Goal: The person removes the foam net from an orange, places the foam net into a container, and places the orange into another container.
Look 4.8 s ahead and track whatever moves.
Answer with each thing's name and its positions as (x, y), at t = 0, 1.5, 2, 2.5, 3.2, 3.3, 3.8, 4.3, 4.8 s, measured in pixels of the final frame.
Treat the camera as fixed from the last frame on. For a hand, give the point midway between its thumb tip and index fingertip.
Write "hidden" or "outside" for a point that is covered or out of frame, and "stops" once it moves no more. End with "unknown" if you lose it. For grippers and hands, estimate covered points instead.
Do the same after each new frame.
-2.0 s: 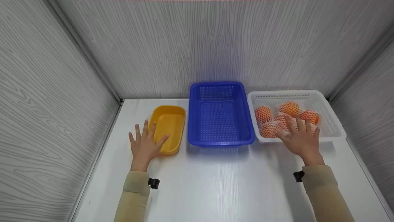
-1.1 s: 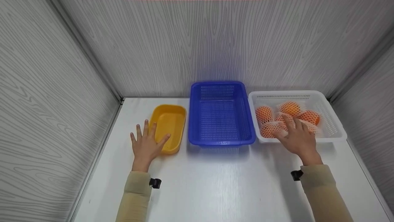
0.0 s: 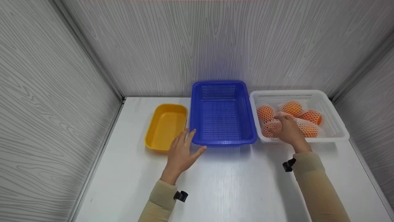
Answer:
orange: (271, 129) (274, 125) (273, 123) (253, 145) (225, 169) (225, 170) (221, 173) stops
white foam net: (271, 129) (273, 126) (270, 124) (250, 147) (224, 172) (223, 172) (221, 173) stops
left hand: (198, 135) (234, 146) (235, 147) (229, 155) (221, 162) (219, 162) (218, 164) stops
right hand: (269, 120) (269, 121) (268, 119) (248, 141) (221, 166) (220, 166) (216, 168) (228, 161) (221, 164)

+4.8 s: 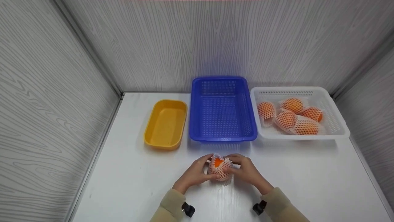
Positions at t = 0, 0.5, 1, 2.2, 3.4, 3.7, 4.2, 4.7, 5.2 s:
left hand: (215, 162) (217, 160) (217, 159) (212, 158) (213, 157) (213, 157) (212, 158) (211, 156) (212, 155)
right hand: (221, 161) (222, 158) (219, 161) (219, 159) (219, 161) (219, 157) (221, 153) (220, 160) (218, 155)

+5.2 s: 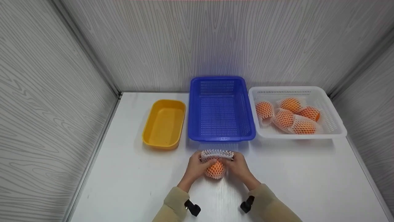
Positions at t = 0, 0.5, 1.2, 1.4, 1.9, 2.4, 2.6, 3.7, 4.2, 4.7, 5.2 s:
white foam net: (216, 163) (217, 164) (214, 161) (213, 161) (216, 159) (213, 157) (212, 154) (181, 135) (161, 128) (169, 129) (167, 130)
left hand: (211, 154) (212, 158) (208, 151) (208, 152) (211, 154) (208, 152) (206, 151) (174, 129) (152, 120) (161, 120) (162, 127)
right hand: (217, 154) (217, 152) (214, 160) (214, 159) (218, 154) (216, 155) (214, 159) (213, 166) stops

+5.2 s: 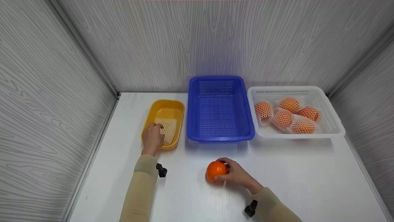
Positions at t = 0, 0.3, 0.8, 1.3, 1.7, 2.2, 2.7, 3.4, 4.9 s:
orange: (217, 171) (216, 171) (220, 168) (224, 150) (230, 130) (228, 112) (229, 108) (230, 112) (226, 107)
left hand: (161, 128) (166, 132) (165, 128) (173, 129) (183, 130) (187, 128) (186, 129) (186, 134) (186, 134)
right hand: (213, 167) (213, 166) (215, 162) (221, 144) (226, 124) (222, 105) (224, 100) (223, 103) (228, 103)

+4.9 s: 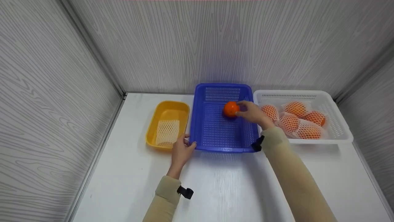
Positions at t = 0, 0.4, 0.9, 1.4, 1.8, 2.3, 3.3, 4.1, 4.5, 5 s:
orange: (310, 131) (310, 131) (310, 131) (310, 131) (310, 131) (307, 131) (307, 130) (309, 118) (295, 126) (259, 152)
white foam net: (309, 129) (309, 129) (309, 129) (309, 129) (309, 129) (306, 129) (305, 128) (309, 118) (294, 126) (260, 152)
left hand: (191, 136) (190, 135) (191, 135) (194, 133) (205, 134) (230, 142) (238, 147) (240, 147) (240, 149) (240, 154)
right hand: (234, 106) (252, 101) (277, 100) (292, 107) (298, 113) (303, 122) (302, 124) (303, 113) (288, 122) (255, 146)

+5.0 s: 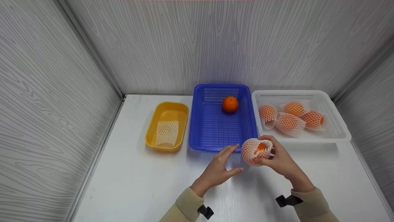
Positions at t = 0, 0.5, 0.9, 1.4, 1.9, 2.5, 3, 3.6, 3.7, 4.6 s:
orange: (256, 152) (234, 161) (226, 167) (221, 172) (220, 176) (220, 178) stops
white foam net: (256, 152) (234, 161) (226, 168) (221, 173) (220, 176) (220, 178) (221, 179) (221, 178) (220, 178) (220, 175)
left hand: (238, 154) (231, 160) (222, 165) (216, 169) (216, 173) (217, 172) (217, 172) (214, 170) (214, 170) (216, 167)
right hand: (254, 145) (233, 157) (223, 162) (219, 168) (219, 171) (219, 172) (221, 172) (221, 171) (222, 171) (223, 167)

